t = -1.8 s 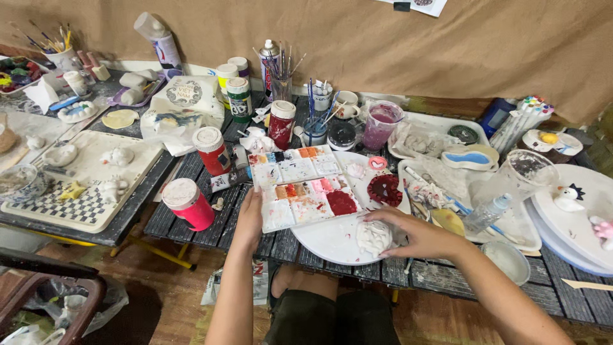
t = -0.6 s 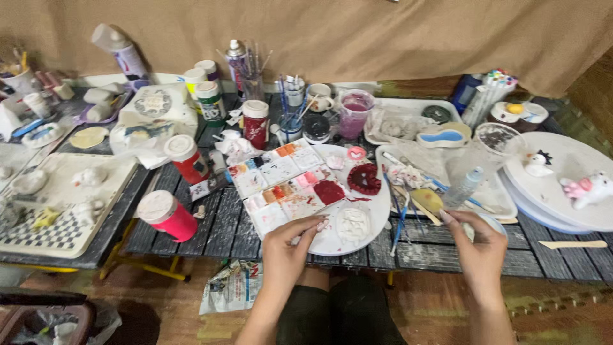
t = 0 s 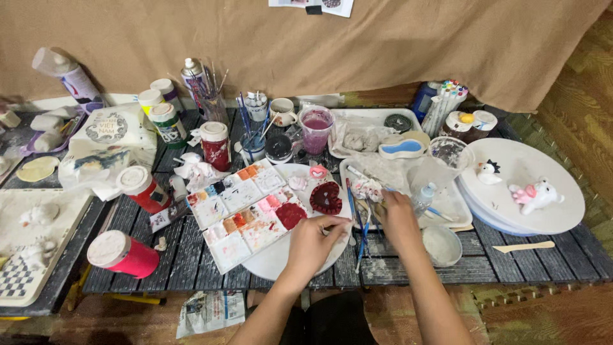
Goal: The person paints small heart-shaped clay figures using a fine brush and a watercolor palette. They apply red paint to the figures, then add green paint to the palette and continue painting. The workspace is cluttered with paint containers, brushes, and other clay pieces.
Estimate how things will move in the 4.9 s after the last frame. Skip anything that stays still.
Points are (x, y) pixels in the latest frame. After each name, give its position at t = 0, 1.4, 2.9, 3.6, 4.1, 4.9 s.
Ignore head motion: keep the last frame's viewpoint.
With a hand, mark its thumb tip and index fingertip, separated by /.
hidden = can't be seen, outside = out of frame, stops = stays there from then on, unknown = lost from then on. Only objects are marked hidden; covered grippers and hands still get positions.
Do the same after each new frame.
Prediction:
crumpled paint-stained white tissue: (195, 171) (195, 171) (208, 170) (212, 132) (342, 171) (399, 167)
left hand: (343, 226)/(347, 223) (374, 179)/(378, 177) (192, 156)/(193, 160) (187, 148)/(190, 149) (325, 177)/(332, 170) (310, 172)/(352, 164)
right hand: (382, 207)/(382, 193) (388, 186)/(393, 168) (300, 173)/(296, 158) (270, 167)/(263, 139) (355, 178)/(349, 175) (401, 177)/(401, 165)

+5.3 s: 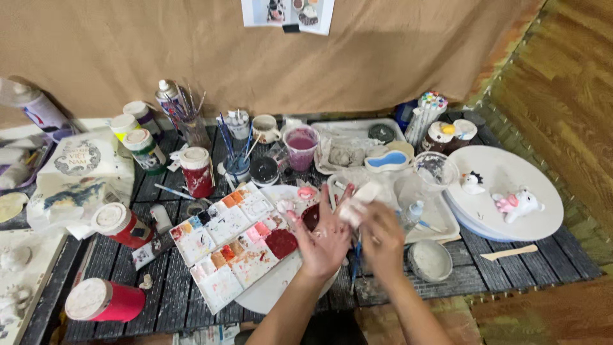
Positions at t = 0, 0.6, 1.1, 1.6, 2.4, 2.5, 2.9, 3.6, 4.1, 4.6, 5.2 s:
crumpled paint-stained white tissue: (358, 205) (357, 229) (372, 238) (374, 192) (390, 195) stops
green paint jar: (146, 151) (146, 151) (146, 151) (146, 151) (146, 151) (139, 146) (157, 145) (140, 129) (256, 211) (307, 239) (278, 263)
white screw lid of the green jar: (137, 139) (137, 139) (137, 139) (137, 139) (137, 139) (132, 137) (151, 137) (135, 121) (246, 193) (314, 225) (305, 232)
left hand: (284, 215)/(330, 181) (313, 217)/(333, 189) (362, 235)/(363, 223) (297, 218)/(302, 211) (128, 158)/(130, 159) (135, 157)/(126, 155) (172, 160)/(132, 135) (145, 137)/(111, 113) (260, 236)/(229, 187) (315, 260)/(292, 216) (278, 284)/(294, 253)
right hand: (358, 228)/(352, 212) (358, 246)/(359, 229) (367, 257)/(379, 227) (378, 202)/(381, 192) (208, 183)/(201, 156) (194, 177)/(187, 147) (195, 180)/(184, 149) (189, 152)/(188, 113) (241, 254)/(267, 190) (295, 225)/(294, 204) (298, 266)/(282, 210)

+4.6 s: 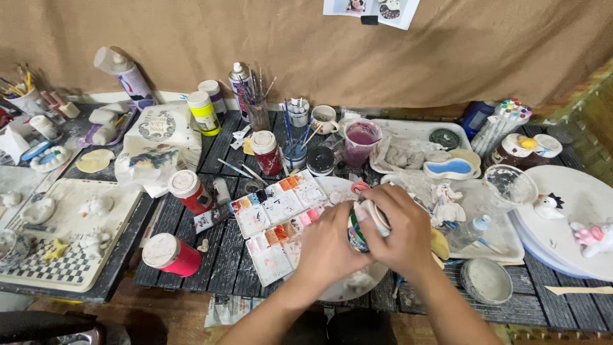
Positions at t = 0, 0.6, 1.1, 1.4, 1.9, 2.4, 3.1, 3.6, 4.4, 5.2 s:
green paint jar: (361, 230) (329, 248) (335, 280) (343, 284) (349, 277) (360, 250) (347, 264) (346, 243) (375, 259) (377, 263)
white screw lid of the green jar: (375, 218) (367, 222) (378, 268) (381, 267) (372, 242) (391, 236) (466, 248) (432, 285) (431, 279) (431, 279)
round inner seal of the green jar: hidden hidden hidden hidden hidden hidden hidden (354, 234) (393, 256) (401, 255)
left hand: (370, 252)/(353, 205) (333, 268)/(347, 242) (340, 268)/(364, 280) (336, 263)/(366, 306) (336, 251)/(366, 300) (360, 277)/(350, 240) (360, 278)/(364, 266) (355, 268)/(352, 222) (381, 282)/(376, 235) (378, 286)/(375, 239)
right hand: (361, 214)/(362, 193) (360, 254)/(348, 197) (393, 277)/(378, 270) (400, 285)/(381, 267) (385, 267)/(395, 272) (386, 252)/(376, 216) (451, 268)/(466, 246) (420, 298)/(454, 272) (409, 303)/(426, 272) (416, 276)/(413, 264)

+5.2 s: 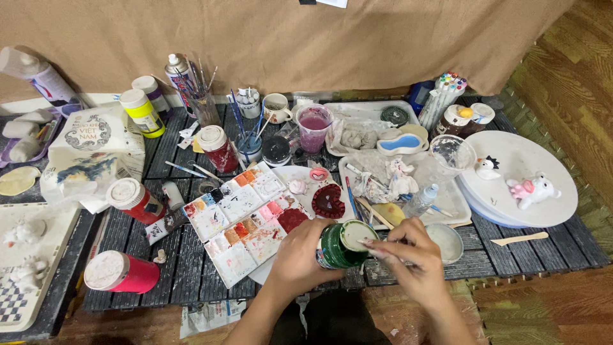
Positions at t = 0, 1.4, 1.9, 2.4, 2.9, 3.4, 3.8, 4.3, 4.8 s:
green paint jar: (341, 246) (301, 231) (284, 230) (257, 242) (244, 245) (234, 239) (231, 237) (190, 246) (174, 274)
round inner seal of the green jar: (358, 236) (395, 251) stops
fine dark blue paintbrush: (368, 225) (368, 225) (355, 208) (173, 260) (32, 273) (169, 236) outside (214, 203) (197, 212)
left hand: (342, 268)/(335, 224) (313, 249)/(292, 211) (299, 248)/(275, 209) (266, 246)/(242, 216) (250, 246)/(226, 218) (244, 246)/(213, 218) (243, 246)/(209, 219) (214, 253)/(171, 230) (200, 274)/(159, 260)
right hand: (376, 253)/(372, 242) (377, 266)/(390, 242) (380, 218)/(378, 207) (376, 267)/(366, 265) (296, 240)/(293, 243) (339, 200)/(328, 202) (308, 222)/(304, 225) (351, 181)/(344, 185) (306, 197)/(306, 197)

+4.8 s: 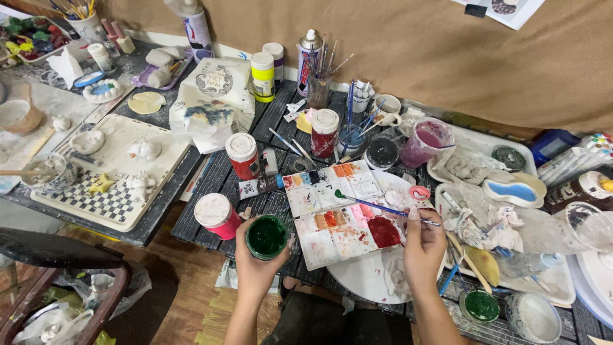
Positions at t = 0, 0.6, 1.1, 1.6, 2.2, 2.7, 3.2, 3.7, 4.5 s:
green paint jar: (266, 238) (276, 240) (278, 241) (278, 241) (277, 242) (282, 238) (287, 237) (286, 243) (290, 266)
fine dark blue paintbrush: (388, 209) (407, 207) (410, 190) (389, 188) (386, 184) (387, 183) (397, 181) stops
left hand: (287, 247)/(258, 220) (297, 256)/(281, 228) (292, 259)/(283, 230) (292, 260)/(283, 226) (293, 260)/(281, 231) (299, 257)/(284, 224) (306, 253)/(289, 219) (303, 264)/(289, 230) (292, 293)/(302, 254)
right hand: (413, 215)/(411, 215) (441, 214)/(433, 220) (430, 199)/(430, 203) (400, 202)/(401, 193) (396, 196)/(394, 184) (397, 194)/(396, 185) (411, 193)/(412, 186) (404, 193)/(403, 186) (411, 192)/(411, 184)

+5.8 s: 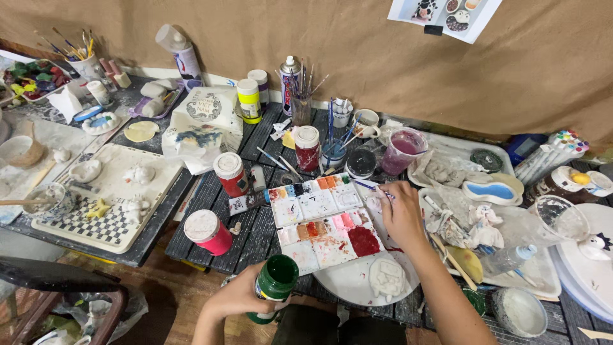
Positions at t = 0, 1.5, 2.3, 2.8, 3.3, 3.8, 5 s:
green paint jar: (274, 286) (246, 273) (269, 279) (288, 282) (270, 276) (262, 261) (288, 257)
fine dark blue paintbrush: (372, 188) (372, 187) (375, 188) (377, 191) (392, 197) (403, 221) (431, 140)
left hand: (271, 306)/(286, 272) (253, 295)/(261, 260) (270, 310)/(274, 257) (294, 308)/(297, 260) (276, 301)/(278, 265) (270, 283)/(269, 248) (300, 284)/(297, 235)
right hand: (383, 198)/(381, 189) (384, 196)/(384, 190) (388, 197)/(389, 191) (390, 197)/(392, 193) (410, 201)/(411, 203) (421, 224)/(422, 223) (433, 138)/(439, 132)

